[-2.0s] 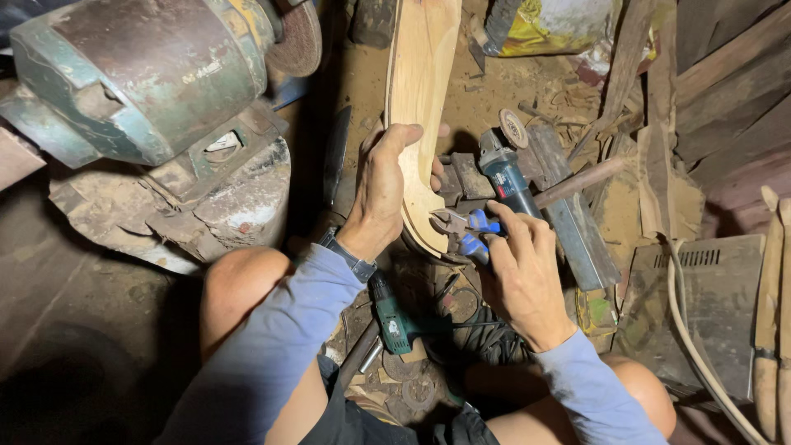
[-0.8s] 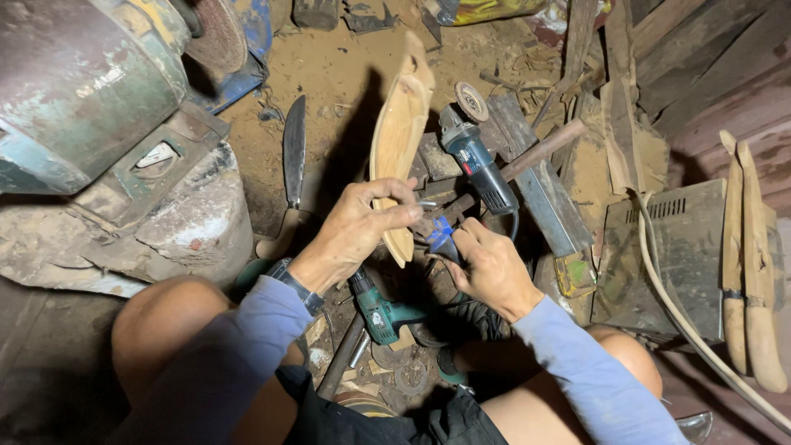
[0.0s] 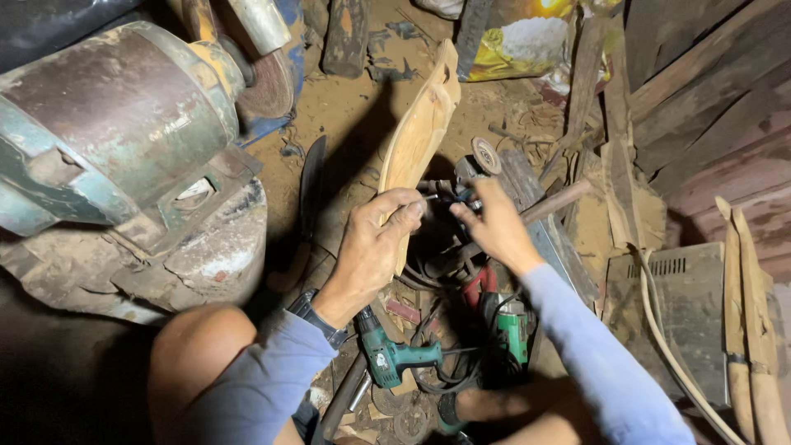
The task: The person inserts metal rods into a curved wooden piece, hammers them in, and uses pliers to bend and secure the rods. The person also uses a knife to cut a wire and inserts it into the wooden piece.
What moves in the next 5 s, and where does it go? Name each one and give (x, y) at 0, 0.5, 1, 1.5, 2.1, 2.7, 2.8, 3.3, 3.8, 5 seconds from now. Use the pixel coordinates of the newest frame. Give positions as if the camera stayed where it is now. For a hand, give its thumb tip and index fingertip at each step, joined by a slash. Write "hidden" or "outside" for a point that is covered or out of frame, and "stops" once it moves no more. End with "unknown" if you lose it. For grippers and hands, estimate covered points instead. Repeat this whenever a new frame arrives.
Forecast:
curved wooden sheath: (417, 142) (469, 156) (466, 144) (439, 153) (438, 168) (450, 159) (457, 155) (455, 163) (459, 164) (466, 168)
blue-handled pliers: (462, 198) (457, 220) stops
thin metal rod: (430, 197) (454, 236) (472, 240) (447, 267) (427, 275) (427, 284) (427, 285) (428, 291) hidden (430, 306)
left hand: (420, 211)/(427, 206) (447, 239)/(447, 224) (421, 174)/(453, 193) (408, 167)/(441, 205) (412, 171)/(433, 191) (430, 181)/(440, 186) (435, 191)/(438, 181) (441, 191)/(443, 193) (441, 202)/(448, 214) (445, 214)/(452, 224)
right hand: (453, 213)/(468, 186) (461, 246)/(467, 238) (478, 257)/(483, 245) (455, 270)/(462, 262) (438, 282)/(446, 278) (428, 284)/(425, 288) (429, 284)/(421, 288) (440, 294)/(431, 298) (435, 305)/(430, 291) (441, 322)/(435, 311)

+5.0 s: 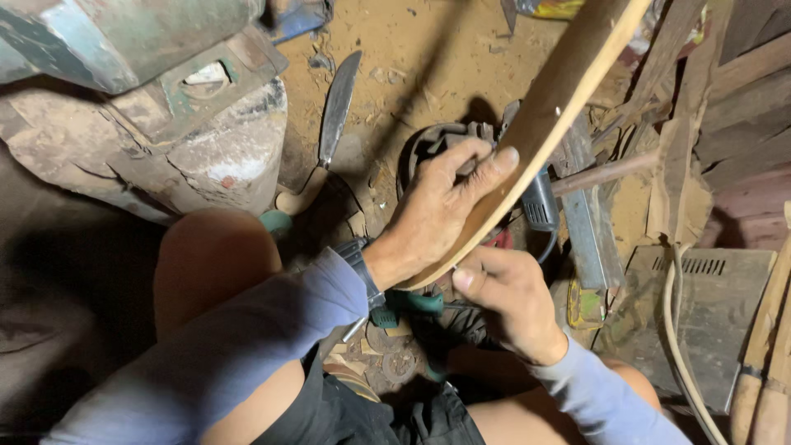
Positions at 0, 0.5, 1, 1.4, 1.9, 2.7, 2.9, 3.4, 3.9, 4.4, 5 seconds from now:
curved wooden sheath: (550, 111) (510, 119) (511, 109) (505, 110) (471, 90) (420, 14) (423, 14) (441, 32) (429, 75) (445, 77) (495, 60)
blue-handled pliers: (513, 177) (513, 177) (513, 177) (513, 177) (497, 154) (492, 216) (493, 220) (499, 225) (484, 223) (505, 160) (574, 157)
thin metal rod: (454, 267) (467, 260) (469, 257) (463, 256) (446, 214) (459, 170) (459, 178) (469, 186) hidden hidden (491, 176)
left hand: (507, 163)/(505, 179) (497, 145)/(492, 150) (491, 141)/(465, 135) (490, 138)/(461, 133) (472, 111)/(475, 121) (455, 70)/(465, 76) (461, 78)/(467, 84) (485, 92)/(482, 100) (461, 192)/(456, 195) (458, 145)/(461, 145) (485, 185)/(481, 196)
right hand: (462, 288)/(458, 273) (468, 271)/(461, 271) (469, 268)/(467, 277) (474, 270)/(486, 270) (475, 188)/(502, 165) (473, 244)/(506, 228) (465, 246)/(501, 228) (483, 257)/(503, 234) (451, 245)/(482, 240) (478, 182)/(505, 170) (490, 200)/(506, 163)

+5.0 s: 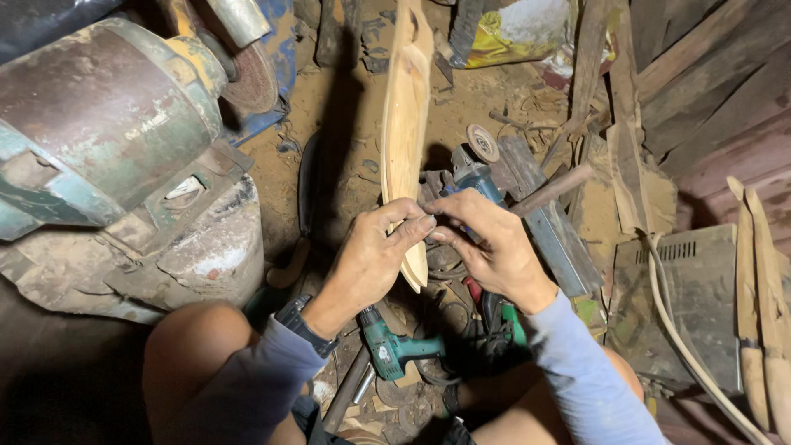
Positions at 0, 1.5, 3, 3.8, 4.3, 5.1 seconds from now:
curved wooden sheath: (404, 130) (418, 162) (400, 129) (495, 148) (485, 145) (480, 147)
thin metal rod: (430, 216) (455, 206) (468, 221) (445, 222) (442, 225) (438, 230)
left hand: (429, 224)/(431, 233) (426, 232)/(421, 236) (405, 196)/(402, 160) (437, 242)/(437, 206) (427, 245)/(431, 212) (424, 241)/(425, 203)
right hand: (434, 236)/(436, 204) (458, 215)/(461, 195) (477, 222)/(468, 212) (449, 230)/(455, 222) (449, 236)/(450, 244) (450, 242)/(451, 236)

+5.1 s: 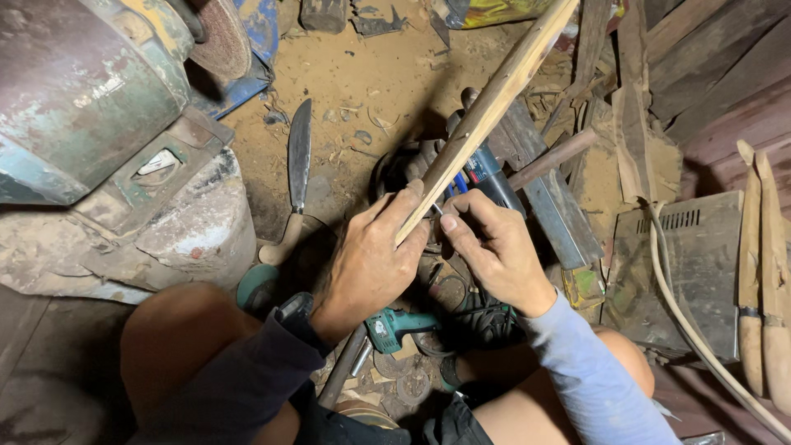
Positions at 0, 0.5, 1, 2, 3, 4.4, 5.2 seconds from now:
curved wooden sheath: (482, 117) (483, 121) (487, 122) (458, 115) (447, 115) (386, 202) (371, 72)
blue-handled pliers: (459, 183) (459, 183) (459, 183) (459, 183) (459, 183) (459, 183) (457, 216)
thin metal rod: (436, 209) (442, 210) hidden hidden (434, 233) (393, 205) (413, 188)
left hand: (420, 222)/(421, 180) (425, 222)/(427, 186) (429, 229)/(428, 192) (413, 184)/(418, 178) (411, 191)/(421, 199) (398, 153)/(407, 138) (406, 100)/(400, 90)
right hand: (448, 221)/(450, 215) (450, 223)/(453, 218) (445, 218)/(437, 226) (446, 238)/(444, 224) (442, 238)/(431, 244) (423, 253)/(417, 230) (446, 237)/(470, 211)

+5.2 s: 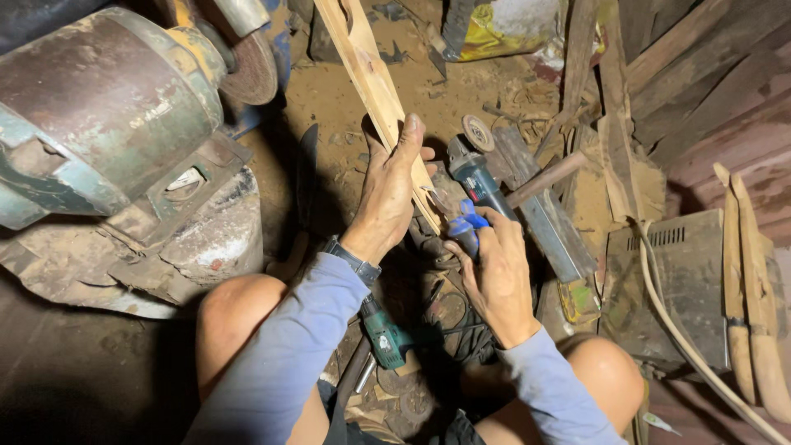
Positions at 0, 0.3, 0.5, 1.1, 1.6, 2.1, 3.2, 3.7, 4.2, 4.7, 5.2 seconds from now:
curved wooden sheath: (379, 96) (382, 89) (388, 95) (411, 128) (428, 196) (384, 203) hidden (384, 225) (382, 226) (389, 278) (409, 201)
blue-handled pliers: (462, 222) (453, 226) (453, 228) (513, 258) outside hidden hidden hidden hidden hidden hidden
blue angle grinder: (478, 183) (478, 183) (478, 183) (478, 183) (478, 183) (478, 183) (438, 249) hidden hidden hidden (377, 334)
teal power drill: (387, 337) (387, 337) (387, 337) (387, 337) (387, 337) (387, 337) (387, 337) (387, 337) (422, 321) (419, 318) (448, 319)
left hand: (413, 121)/(404, 112) (419, 129)/(405, 116) (423, 129)/(411, 118) (441, 140)/(419, 121) (455, 163)/(430, 136) (392, 208)/(378, 189) unknown
right hand: (450, 245)/(472, 220) (435, 249)/(461, 225) (436, 251)/(460, 229) (505, 272)/(495, 278) outside (619, 317)/(629, 316) (445, 287)/(450, 260) (343, 365)/(351, 331) (365, 340)/(384, 313) (404, 329)/(428, 313) (364, 345)/(378, 329)

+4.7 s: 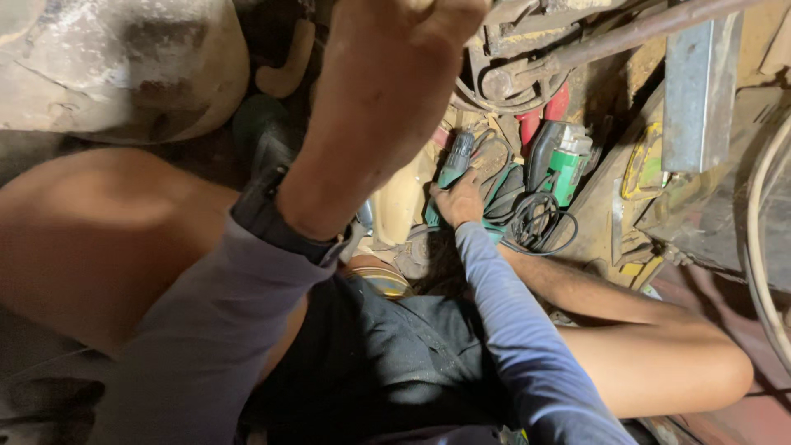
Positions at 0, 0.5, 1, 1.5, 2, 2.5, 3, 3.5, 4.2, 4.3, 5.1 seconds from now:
curved wooden sheath: (402, 185) (512, 14) outside outside outside outside outside outside outside outside outside
teal power drill: (450, 198) (487, 221) stops
claw hammer: (349, 274) (349, 274) (349, 274) (389, 299) (538, 232) hidden hidden hidden hidden hidden outside
left hand: outside/(453, 11) (509, 52)/(483, 47) (520, 69)/(560, 46) outside/(525, 12) outside (578, 4)/outside outside outside (572, 0)/outside (573, 2)/outside outside
right hand: (432, 185)/(469, 176) (380, 187)/(403, 173) (384, 187)/(383, 185) (416, 180)/(415, 170) (477, 164)/(488, 150) outside (695, 43)/(666, 67) (624, 41)/(620, 59) (624, 45)/(621, 66) (622, 44)/(621, 62) (656, 75)/(687, 61)

